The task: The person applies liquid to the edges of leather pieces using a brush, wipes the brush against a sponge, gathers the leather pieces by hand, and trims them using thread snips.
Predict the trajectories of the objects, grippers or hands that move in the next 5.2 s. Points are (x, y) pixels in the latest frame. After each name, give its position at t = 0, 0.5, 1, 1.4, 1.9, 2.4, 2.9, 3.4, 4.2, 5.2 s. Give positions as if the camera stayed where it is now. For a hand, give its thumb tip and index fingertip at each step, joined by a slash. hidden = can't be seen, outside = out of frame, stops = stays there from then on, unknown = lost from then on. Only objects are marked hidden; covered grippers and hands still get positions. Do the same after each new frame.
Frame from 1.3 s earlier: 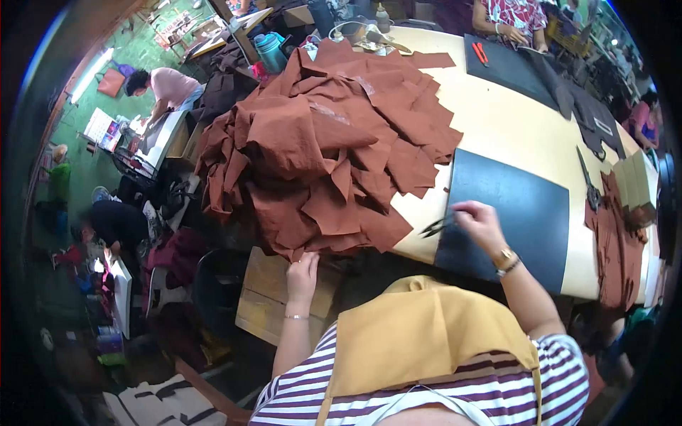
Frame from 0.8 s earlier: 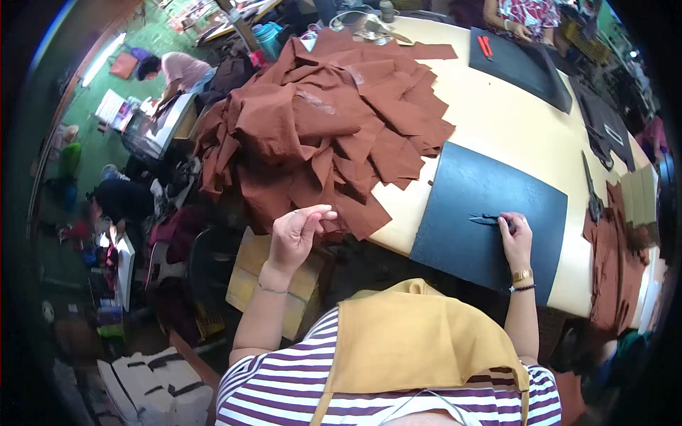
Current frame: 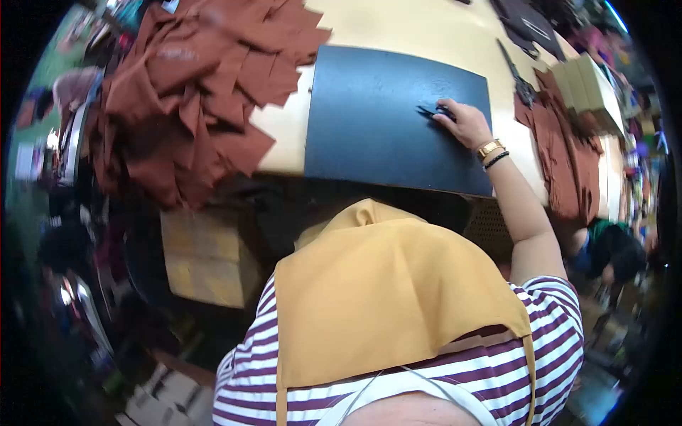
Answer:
black thread snips: (435, 112) (438, 108) (436, 107) (435, 107) (435, 107) (441, 112) (438, 111) (442, 112) (460, 133) (426, 57)
stool with green cushion: hidden (322, 350) (323, 356) (323, 351) (321, 314) (336, 291) (281, 258) hidden hidden hidden
rust-brown fabric piece: (160, 69) (160, 69) (160, 69) (160, 69) (160, 69) (160, 69) (160, 69) (160, 69) (160, 69) (279, 28)
left hand: (267, 283)/(266, 274) (347, 331)/(343, 323) (348, 332)/(344, 329) (353, 327)/(351, 323) (358, 282)/(338, 266) (346, 273)/(324, 249) (318, 256)/(312, 249) (276, 239)/(270, 239) (264, 156)/(264, 146) (351, 69)/(357, 59)
right hand: (435, 116)/(441, 106) (438, 113)/(438, 101) (439, 108)/(438, 96) (439, 110)/(437, 97) (439, 112)/(436, 99) (439, 118)/(440, 106) (440, 119)/(442, 108) (444, 119)/(447, 108) (460, 135)/(463, 132) (416, 48)/(403, 71)

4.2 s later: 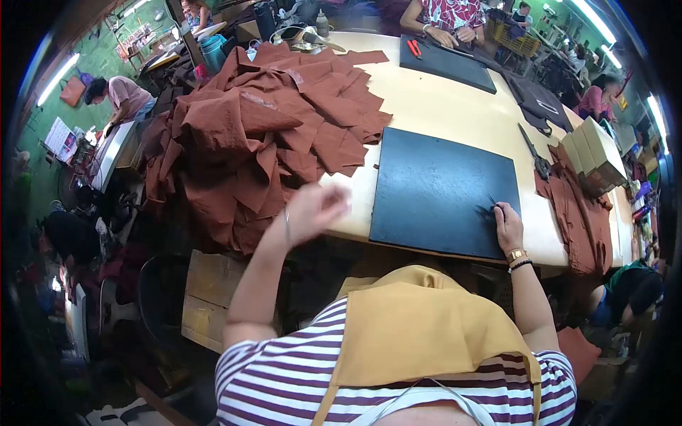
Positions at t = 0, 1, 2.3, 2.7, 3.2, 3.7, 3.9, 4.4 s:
black thread snips: (497, 207) (471, 143) (459, 147) (404, 109) (471, 131) (489, 181) stops
rust-brown fabric piece: (240, 115) (361, 104) (287, 122) (326, 75) (382, 71) (416, 92) (403, 88) (386, 89)
left hand: (345, 210)/(345, 202) (417, 149)/(423, 141) (294, 187)/(286, 174) (315, 120)/(295, 90) (314, 119)/(288, 102) (307, 141)/(294, 113) (244, 193)/(191, 197) unknown
right hand: (497, 208)/(498, 206) (464, 134)/(451, 155) (441, 149)/(451, 156) (396, 121)/(401, 109) (467, 134)/(472, 133) (484, 182)/(486, 181) stops

